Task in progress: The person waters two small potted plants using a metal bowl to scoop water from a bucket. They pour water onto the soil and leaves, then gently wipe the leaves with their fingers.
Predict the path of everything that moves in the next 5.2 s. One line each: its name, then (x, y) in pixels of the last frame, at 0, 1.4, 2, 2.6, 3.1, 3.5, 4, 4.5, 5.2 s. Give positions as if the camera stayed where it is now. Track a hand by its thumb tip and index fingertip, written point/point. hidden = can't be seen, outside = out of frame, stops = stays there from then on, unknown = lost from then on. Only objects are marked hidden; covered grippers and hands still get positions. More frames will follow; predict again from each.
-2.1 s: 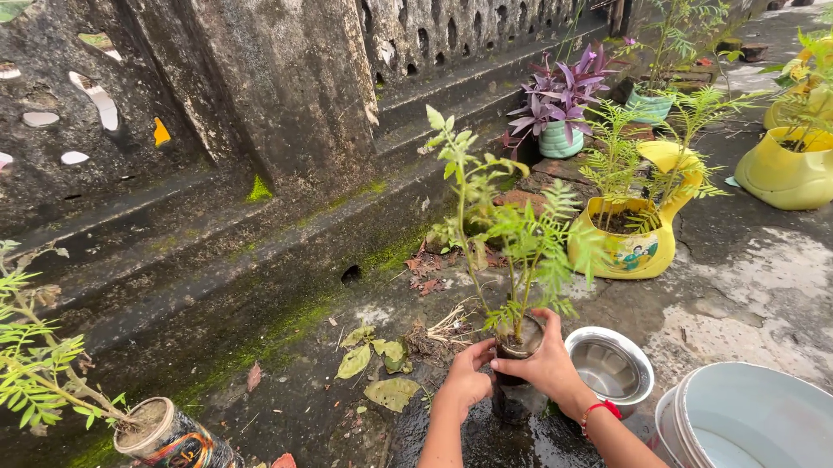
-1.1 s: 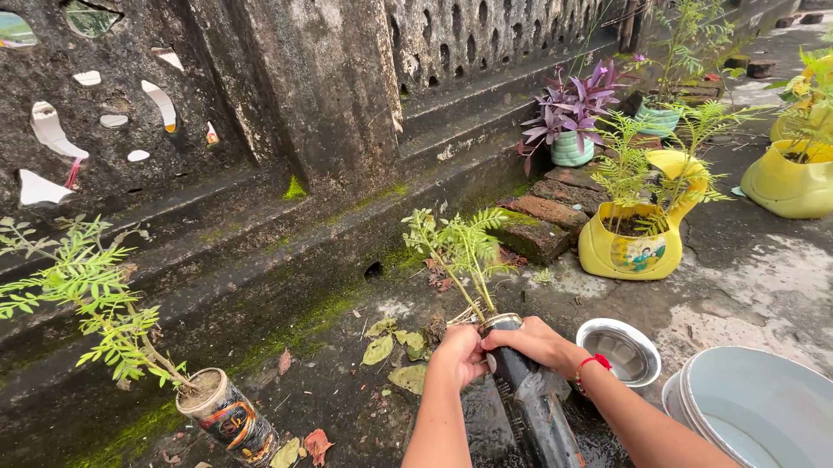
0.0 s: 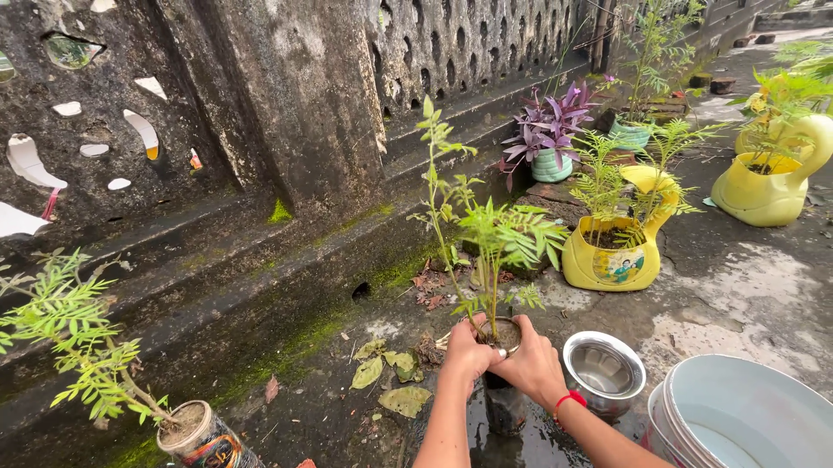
round shiny steel bowl: (603, 374) (602, 364) (589, 373) (587, 408) (602, 426) (584, 371) (583, 369) (582, 383) (582, 383)
left hand: (502, 353)/(482, 316) (511, 348)/(496, 323) (498, 339)/(470, 322) (517, 342)/(518, 338) (488, 360)/(470, 331) (520, 367)/(486, 328) (525, 379)/(484, 342) (520, 390)/(482, 350) (493, 377)/(501, 382)
right hand: (486, 358)/(516, 319) (575, 391)/(579, 376) (578, 390)/(572, 350) (600, 413)/(557, 382) (623, 429)/(573, 409) (605, 388)/(573, 352) (568, 399)/(571, 376) (570, 366)/(567, 363) (518, 311)/(512, 326)

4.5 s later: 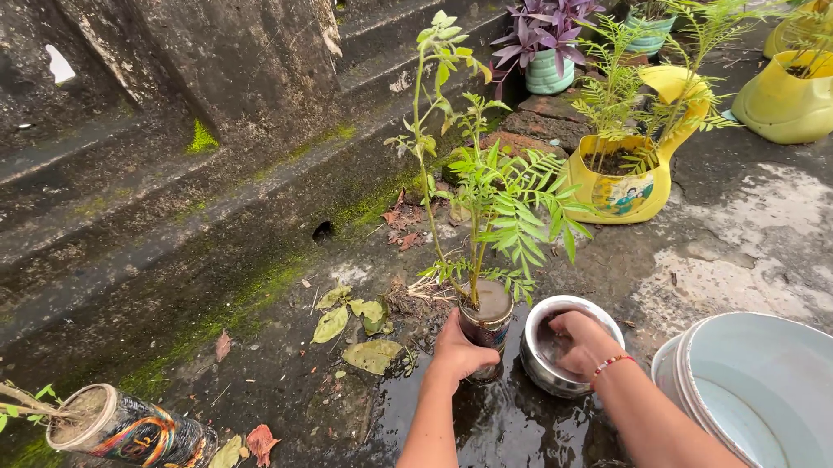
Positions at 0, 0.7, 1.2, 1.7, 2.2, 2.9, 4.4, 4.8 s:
tall black can planter with leafy green plant: (485, 333) (478, 326) (486, 336) (481, 342) (514, 378) (507, 391) (471, 347) (477, 350)
left hand: (496, 357)/(454, 308) (467, 336)/(477, 341) (475, 327)/(456, 294) (501, 335)/(468, 297) (508, 287)/(458, 287) (494, 277)/(446, 289) (468, 309)/(430, 255) (487, 324)/(488, 324)
right hand: (556, 320)/(552, 316) (496, 271)/(488, 291) (525, 291)/(510, 280) (512, 358)/(490, 294) (472, 319)/(485, 291) (464, 312)/(474, 295) (504, 287)/(505, 259) (545, 301)/(536, 290)

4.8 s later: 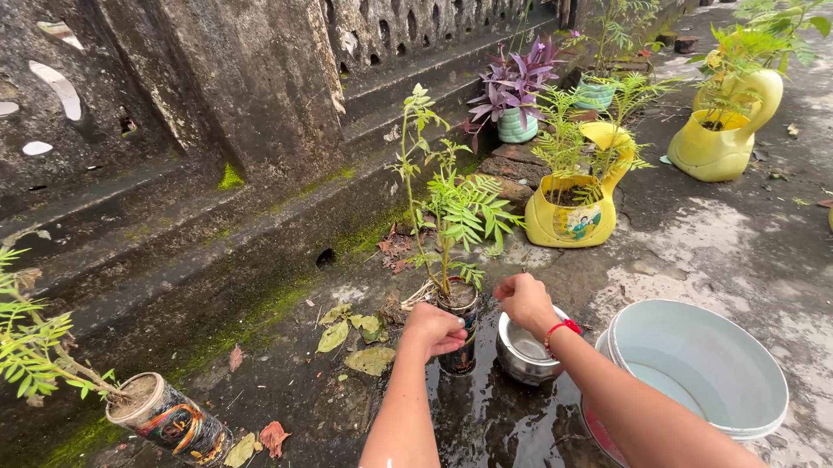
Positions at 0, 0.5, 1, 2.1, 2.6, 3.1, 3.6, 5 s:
round shiny steel bowl: (534, 347) (530, 341) (533, 316) (524, 133) (547, 152) (550, 157) (498, 141) (548, 85)
left hand: (460, 322)/(461, 323) (511, 329)/(512, 319) (516, 271)/(516, 269) (452, 196)/(436, 179) (455, 198)/(452, 183) (445, 190)/(446, 181) (430, 176)/(409, 146) (469, 130)/(470, 138)
right hand: (505, 303)/(499, 294) (517, 385)/(516, 360) (516, 345)/(514, 320) (512, 174)/(503, 151) (523, 195)/(511, 175) (557, 176)/(517, 151) (514, 160)/(476, 135) (573, 114)/(520, 98)

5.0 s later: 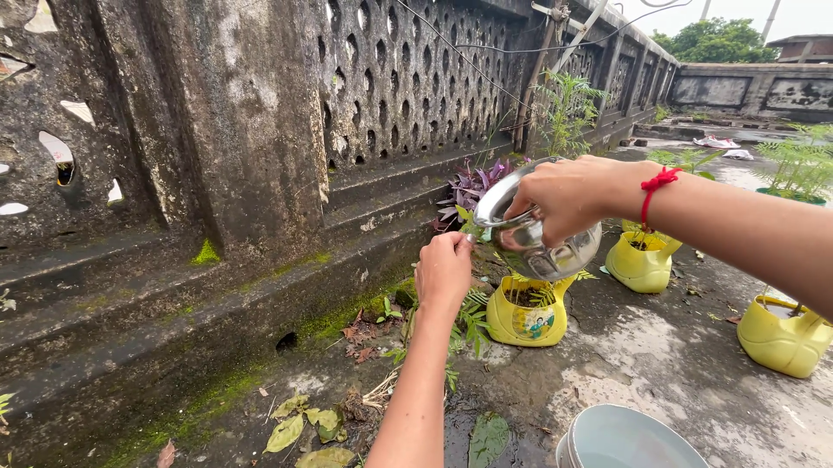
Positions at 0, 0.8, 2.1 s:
round shiny steel bowl: (539, 225) (530, 260) (569, 362)
left hand: (466, 241)/(465, 246) (458, 281)/(427, 240) (461, 309)/(446, 299)
right hand: (554, 243)/(511, 224) (549, 277)/(500, 252) (583, 371)/(548, 328)

